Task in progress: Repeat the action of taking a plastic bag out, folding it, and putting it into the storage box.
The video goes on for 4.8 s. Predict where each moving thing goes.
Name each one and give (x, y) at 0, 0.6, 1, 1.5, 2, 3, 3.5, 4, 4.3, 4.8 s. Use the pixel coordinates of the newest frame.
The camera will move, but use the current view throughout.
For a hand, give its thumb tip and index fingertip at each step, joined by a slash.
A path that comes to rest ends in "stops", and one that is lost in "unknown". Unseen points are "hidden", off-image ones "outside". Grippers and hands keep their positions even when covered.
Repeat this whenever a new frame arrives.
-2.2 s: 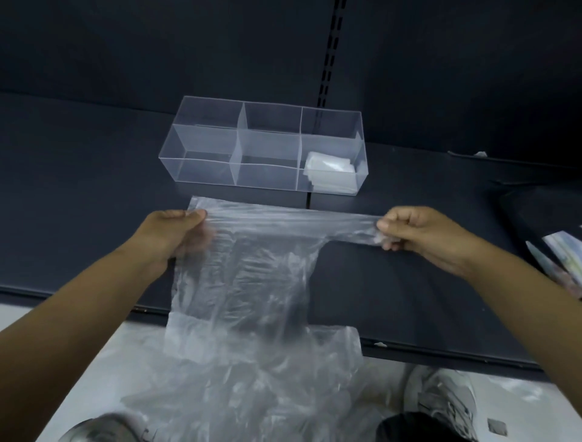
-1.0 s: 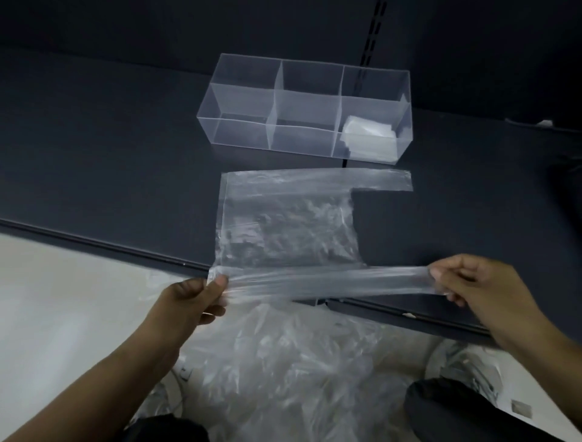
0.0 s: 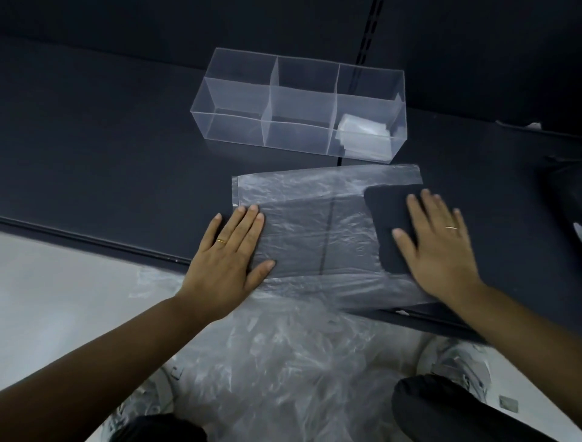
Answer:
clear plastic bag: (314, 237) (304, 237) (305, 240) (314, 216) (311, 215) (314, 227) (317, 223) (318, 222) (320, 225) (319, 231)
crumpled clear plastic bag: hidden hidden (242, 336) (233, 285) (276, 317) hidden hidden hidden hidden hidden
left hand: (271, 257)/(258, 215) (247, 299)/(256, 288) (232, 289)/(232, 287) (216, 211)/(230, 201) (289, 268)/(282, 268) (241, 241)/(238, 249) (250, 194)/(242, 205) (254, 201)/(244, 204) (253, 205)/(251, 202) (246, 216)/(249, 222)
right hand: (399, 230)/(413, 199) (326, 302)/(320, 280) (421, 290)/(417, 292) (412, 185)/(409, 189) (403, 179)/(413, 192) (395, 181)/(402, 184) (403, 185)/(407, 185) (409, 181)/(417, 181) (410, 180)/(416, 180) (408, 179)/(413, 183)

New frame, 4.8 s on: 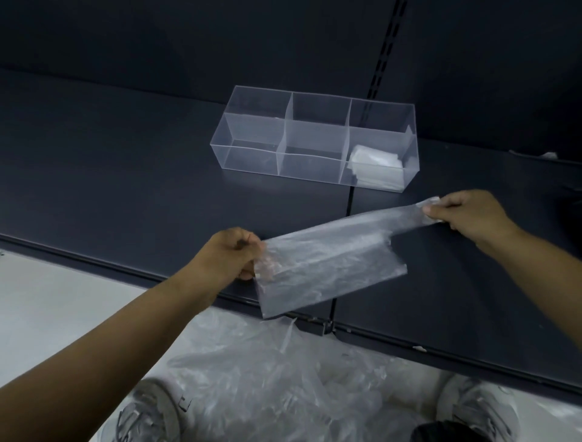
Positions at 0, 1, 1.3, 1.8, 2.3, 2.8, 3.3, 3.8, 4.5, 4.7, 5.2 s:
clear plastic bag: (332, 260) (330, 258) (336, 257) (338, 251) (335, 248) (338, 245) (340, 245) (349, 244) (349, 250) (327, 248) (328, 258)
left hand: (260, 245)/(262, 251) (305, 296)/(286, 255) (307, 302)/(291, 254) (313, 305)/(307, 273) (292, 272)/(301, 274) (313, 277)/(308, 244) (328, 302)/(309, 259) (311, 281)/(312, 236) (382, 253)/(393, 256) (336, 239)/(353, 241) (360, 305)/(356, 267)
right hand: (421, 209)/(426, 213) (362, 251)/(364, 215) (394, 265)/(393, 236) (387, 271)/(393, 277) (357, 260)/(364, 260) (372, 238)/(376, 242) (352, 269)/(351, 224) (427, 245)/(436, 244) (410, 223)/(376, 211) (352, 283)/(349, 263) (361, 282)/(364, 274)

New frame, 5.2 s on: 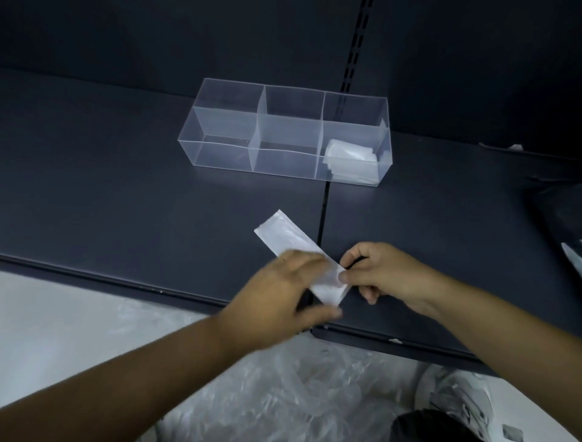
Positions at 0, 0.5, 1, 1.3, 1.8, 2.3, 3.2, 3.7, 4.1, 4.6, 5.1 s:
clear plastic bag: (302, 255) (297, 237) (297, 239) (297, 239) (291, 237) (349, 153) stops
clear plastic bag: hidden hidden hidden hidden hidden hidden hidden (310, 292) (306, 248) (307, 237) (324, 272)
left hand: (335, 302)/(332, 263) (293, 230)/(305, 242) (287, 233)/(289, 211) (301, 258)/(286, 208) (303, 260)/(264, 212) (294, 270)/(263, 219) (240, 328)/(248, 296) (250, 258)/(251, 267) (238, 200)/(242, 198) (269, 250)/(225, 179) (290, 259)/(293, 255)
right hand: (338, 278)/(340, 270) (309, 251)/(312, 223) (306, 244)/(312, 235) (300, 248)/(314, 234) (304, 241)/(308, 240) (367, 152)/(368, 138) (250, 368)/(250, 306) (315, 206)/(315, 217) (427, 146)/(420, 148) (316, 229)/(311, 243) (353, 224)/(355, 173)

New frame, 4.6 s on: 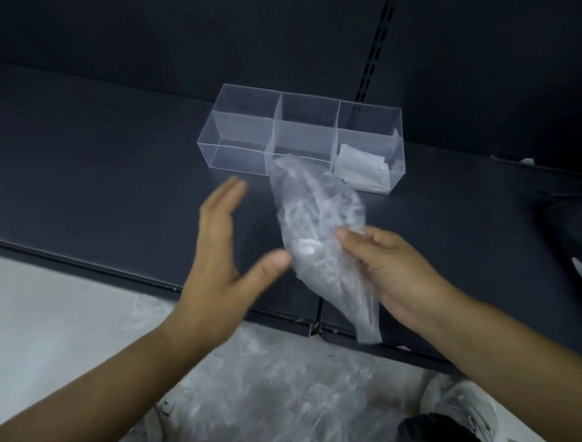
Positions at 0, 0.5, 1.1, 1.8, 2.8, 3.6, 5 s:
clear plastic bag: (323, 242) (339, 276) (334, 267) (312, 301) (278, 262) (291, 251) (321, 254)
left hand: (289, 252)/(246, 182) (306, 262)/(309, 258) (258, 229)/(262, 242) (337, 202)/(333, 205) (229, 200)/(235, 210) (236, 183)/(237, 193) (230, 269)/(232, 271)
right hand: (331, 233)/(326, 247) (372, 230)/(371, 181) (401, 216)/(387, 217) (314, 186)/(316, 202) (397, 201)/(398, 214) (422, 198)/(418, 196) (451, 267)/(465, 250)

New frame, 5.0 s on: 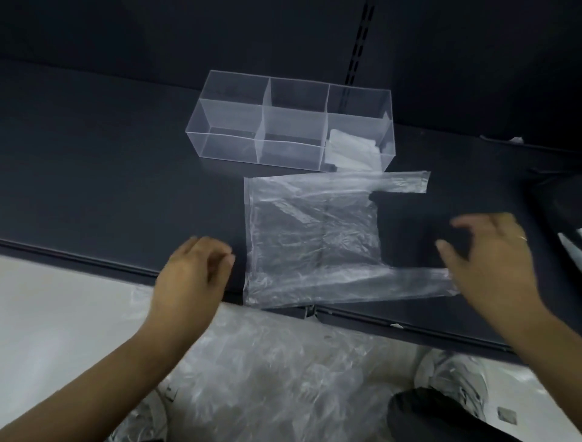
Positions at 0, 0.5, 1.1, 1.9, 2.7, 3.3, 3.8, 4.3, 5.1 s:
clear plastic bag: (314, 239) (316, 239) (313, 242) (287, 234) (302, 230) (293, 236) (298, 230) (292, 227) (308, 224)
left hand: (225, 256)/(227, 258) (275, 252)/(261, 212) (257, 311)/(265, 295) (216, 207)/(215, 224) (250, 257)/(233, 213) (276, 264)/(262, 217) (281, 263)/(286, 250) (218, 227)/(223, 234) (304, 272)/(287, 228)
right hand: (441, 247)/(455, 229) (367, 221)/(381, 193) (276, 333)/(277, 284) (396, 206)/(399, 214) (240, 233)/(244, 198) (340, 274)/(341, 256) (340, 246)/(343, 223) (335, 220)/(340, 227) (386, 213)/(386, 205)

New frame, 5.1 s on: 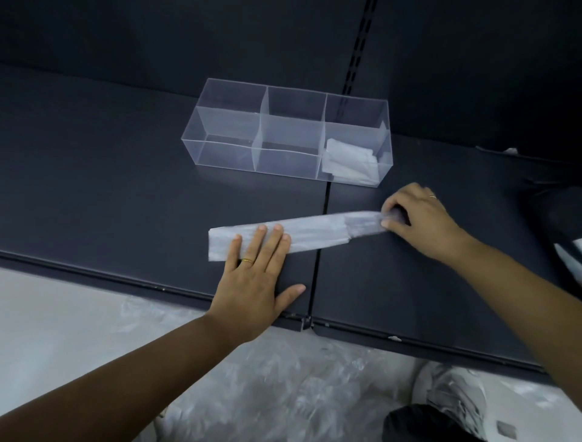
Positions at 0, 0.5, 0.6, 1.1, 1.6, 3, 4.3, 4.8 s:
clear plastic bag: (305, 233) (322, 261) (320, 265) (312, 252) (293, 263) (277, 240) (285, 240) (333, 182)
left hand: (300, 283)/(283, 237) (332, 315)/(323, 247) (370, 334)/(358, 260) (340, 259)/(358, 267) (271, 224)/(286, 232) (246, 218)/(247, 209) (297, 254)/(257, 184) (298, 212)/(293, 219)
right hand: (383, 222)/(383, 214) (395, 298)/(395, 281) (398, 316)/(396, 299) (376, 207)/(331, 252) (326, 287)/(329, 279) (291, 238)/(296, 234) (299, 242)/(303, 237) (353, 170)/(360, 171)

